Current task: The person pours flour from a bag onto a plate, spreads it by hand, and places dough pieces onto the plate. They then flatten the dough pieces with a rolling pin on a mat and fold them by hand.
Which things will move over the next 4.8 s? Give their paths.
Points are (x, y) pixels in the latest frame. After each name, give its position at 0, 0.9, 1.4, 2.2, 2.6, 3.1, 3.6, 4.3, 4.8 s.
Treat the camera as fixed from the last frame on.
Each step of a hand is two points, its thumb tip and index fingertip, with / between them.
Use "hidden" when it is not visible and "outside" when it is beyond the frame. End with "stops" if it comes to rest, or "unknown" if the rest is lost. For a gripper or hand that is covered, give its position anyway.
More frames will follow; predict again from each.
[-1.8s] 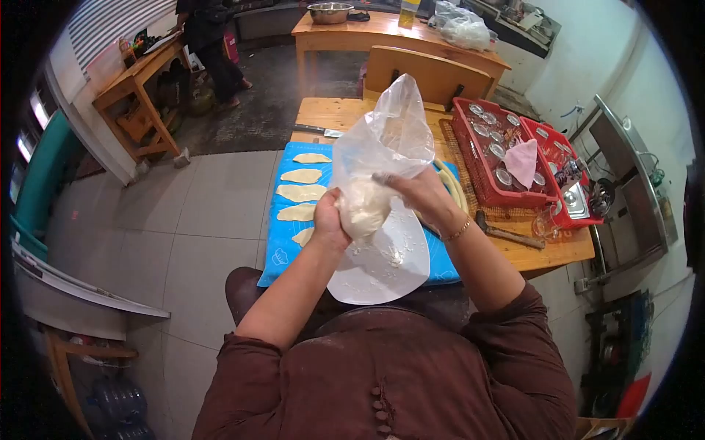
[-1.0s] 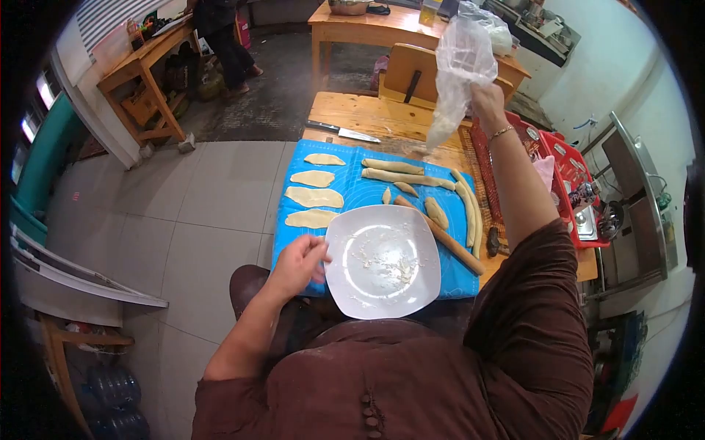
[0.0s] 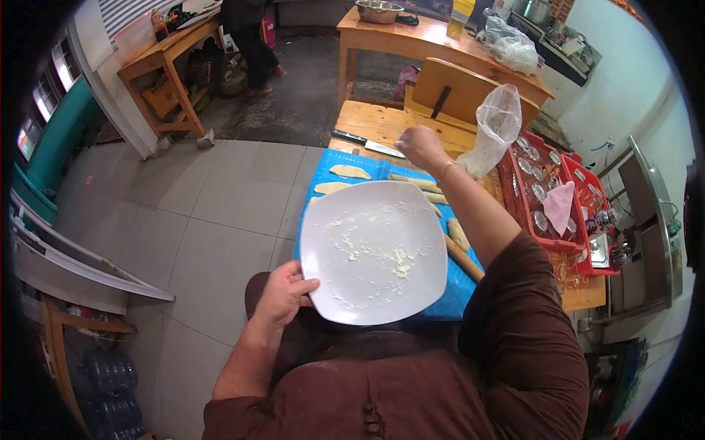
white square plate: (373, 253) (295, 192) (346, 187) (370, 209) (391, 214) (408, 213) (396, 210) (405, 201) (388, 186)
black-handled knife: (369, 144) (414, 189) (454, 292) (511, 278) (505, 259) stops
left hand: (317, 282)/(317, 267) (246, 233)/(243, 216) (296, 234)/(296, 216) (313, 249)/(313, 230) (336, 252)/(334, 232) (371, 248)/(364, 232) (355, 237)/(350, 225) (357, 218)/(357, 207) (346, 205)/(345, 196)
right hand: (398, 146)/(405, 147) (421, 204)/(427, 198) (456, 306)/(463, 293) (504, 288)/(503, 280) (518, 270)/(519, 254) (404, 255)/(424, 214) (402, 227)/(427, 194) (369, 218)/(383, 182) (381, 237)/(388, 205)

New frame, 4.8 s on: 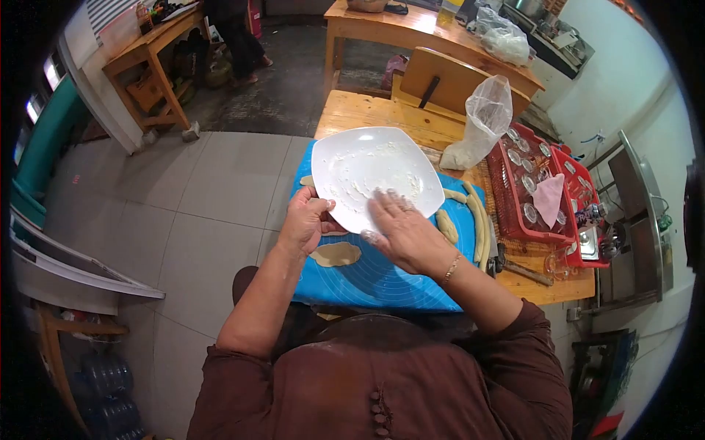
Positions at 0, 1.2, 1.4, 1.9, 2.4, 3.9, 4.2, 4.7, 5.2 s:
white square plate: (376, 178) (367, 206) (359, 186) (334, 149) (347, 118) (366, 124) stops
flattened dough piece: (338, 155) (338, 155) (338, 155) (338, 155) (338, 155) (339, 144) (341, 140) (425, 247) (426, 261)
left hand: (332, 198)/(331, 189) (315, 217)/(316, 202) (313, 203)/(312, 191) (281, 176)/(280, 166) (307, 126)/(310, 124) (333, 162)/(329, 159) (340, 154)/(338, 154) (412, 249)/(408, 250) (403, 245)/(403, 248)
right hand: (369, 231)/(376, 197) (389, 194)/(395, 166) (396, 214)/(407, 185) (421, 205)/(424, 187) (414, 226)/(412, 217) (341, 167)/(345, 158) (351, 169)/(353, 170) (426, 260)/(425, 264) (432, 266)/(418, 255)

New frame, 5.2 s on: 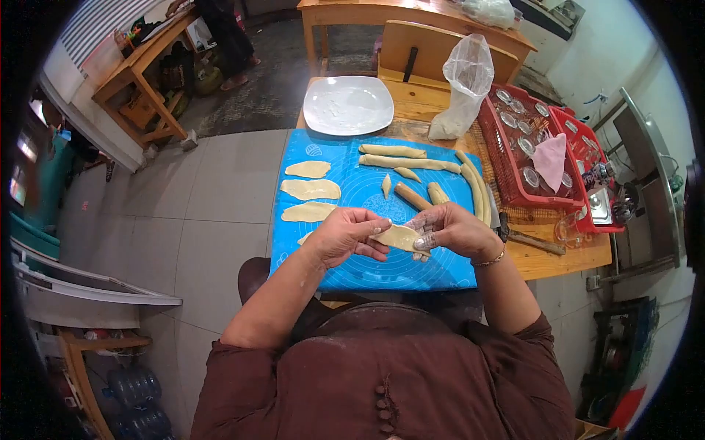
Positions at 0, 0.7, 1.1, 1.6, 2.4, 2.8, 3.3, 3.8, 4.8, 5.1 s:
flattened dough piece: (399, 238) (384, 223) (357, 143) (342, 123) (335, 122) stops
flattened dough piece: (307, 169) (307, 169) (307, 169) (307, 169) (306, 168) (305, 169) (304, 169) (317, 110) (329, 111) (329, 111)
left hand: (385, 223)/(387, 226) (370, 208)/(372, 211) (344, 134)/(346, 139) (328, 116)/(324, 116) (294, 168)/(288, 158) (298, 170)/(289, 167) (294, 167)/(289, 167) (305, 106)/(305, 111) (293, 145)/(287, 141) (293, 183)/(286, 174)
right hand: (417, 243)/(403, 232) (392, 224)/(388, 224) (372, 143)/(369, 143) (352, 123)/(351, 121) (321, 163)/(321, 158) (320, 171)/(323, 160) (317, 168)/(323, 165) (332, 106)/(329, 107) (342, 145)/(343, 142) (327, 195)/(330, 181)

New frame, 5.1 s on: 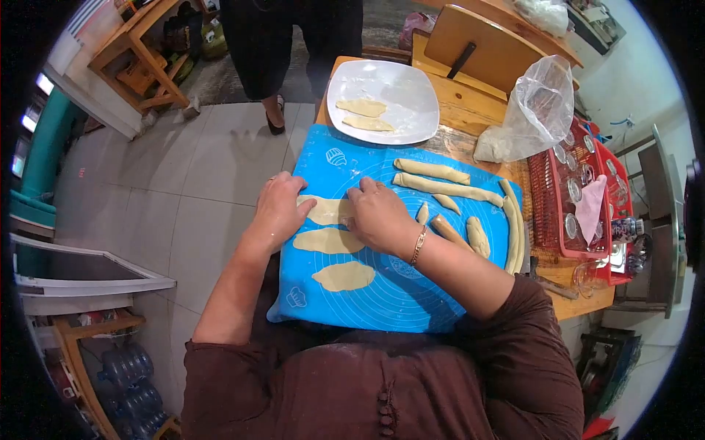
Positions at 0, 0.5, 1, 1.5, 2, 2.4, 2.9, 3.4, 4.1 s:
flattened dough piece: (328, 210) (331, 209) (328, 211) (311, 194) (351, 101) (367, 79) stops
left hand: (311, 201)/(302, 186) (314, 206)/(307, 189) (303, 206)/(298, 196) (295, 151)/(320, 165) (334, 102)/(334, 104) (354, 75)/(348, 75) (323, 91)/(315, 83) (313, 239)/(307, 226) (318, 236)/(313, 232)
right hand: (351, 219)/(356, 201) (351, 218)/(355, 200) (353, 224)/(362, 219) (313, 185)/(315, 183) (371, 86)/(370, 89) (383, 76)/(384, 80) (405, 97)/(404, 94) (353, 246)/(356, 230) (350, 234)/(353, 228)

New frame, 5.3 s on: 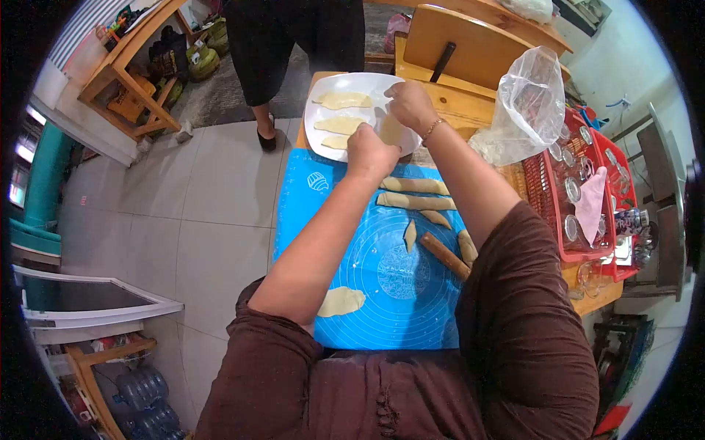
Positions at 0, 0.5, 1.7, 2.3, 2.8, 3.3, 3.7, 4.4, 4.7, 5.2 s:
wooden rolling pin: (449, 260) (449, 260) (449, 260) (449, 260) (449, 260) (449, 260) (449, 260) (469, 266) (463, 267) (534, 252)
flattened dough piece: (340, 301) (340, 301) (395, 308) (389, 100) (395, 97) (400, 102) stops
left hand: (389, 149)/(370, 132) (340, 289)/(331, 267) (359, 292)/(351, 276) (372, 293)/(353, 262) unknown
right hand: (391, 104)/(389, 99) (372, 281)/(371, 264) (400, 310)/(390, 304) (395, 91)/(390, 97) (410, 95)/(412, 97) (425, 122)/(431, 113) (473, 272)/(474, 260) (474, 307)/(485, 293) (472, 297)/(481, 286) (529, 301)/(544, 284)

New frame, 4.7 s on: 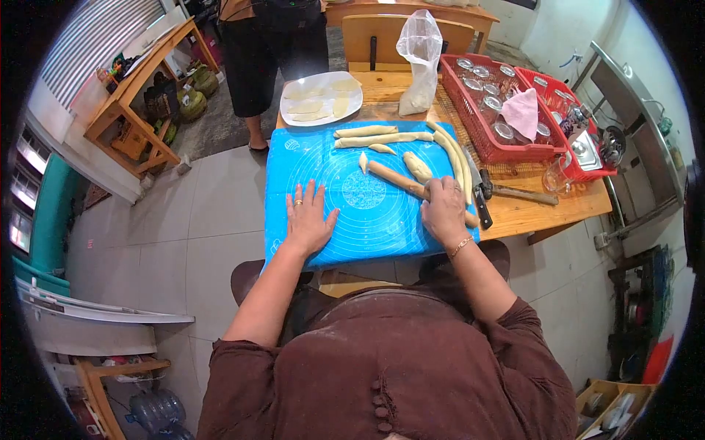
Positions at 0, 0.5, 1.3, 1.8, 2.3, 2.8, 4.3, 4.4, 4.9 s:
wooden rolling pin: (421, 191) (473, 157) (389, 178) (361, 214) (366, 211) (365, 214) (369, 211) (368, 209) (369, 200)
small diamond-shaped dough piece: (363, 163) (363, 157) (344, 213) stops
left hand: (332, 209)/(320, 186) (369, 162)/(360, 156) (337, 204)/(324, 201) (313, 158)/(315, 156) (334, 174)/(316, 158) unknown
right hand: (428, 201)/(431, 187) (478, 185)/(484, 166) (403, 202)/(404, 180) (368, 224)/(354, 205) (359, 197)/(367, 178) (357, 199)/(373, 169) (360, 188)/(373, 159) (360, 184)/(373, 155) (365, 166)/(371, 137)

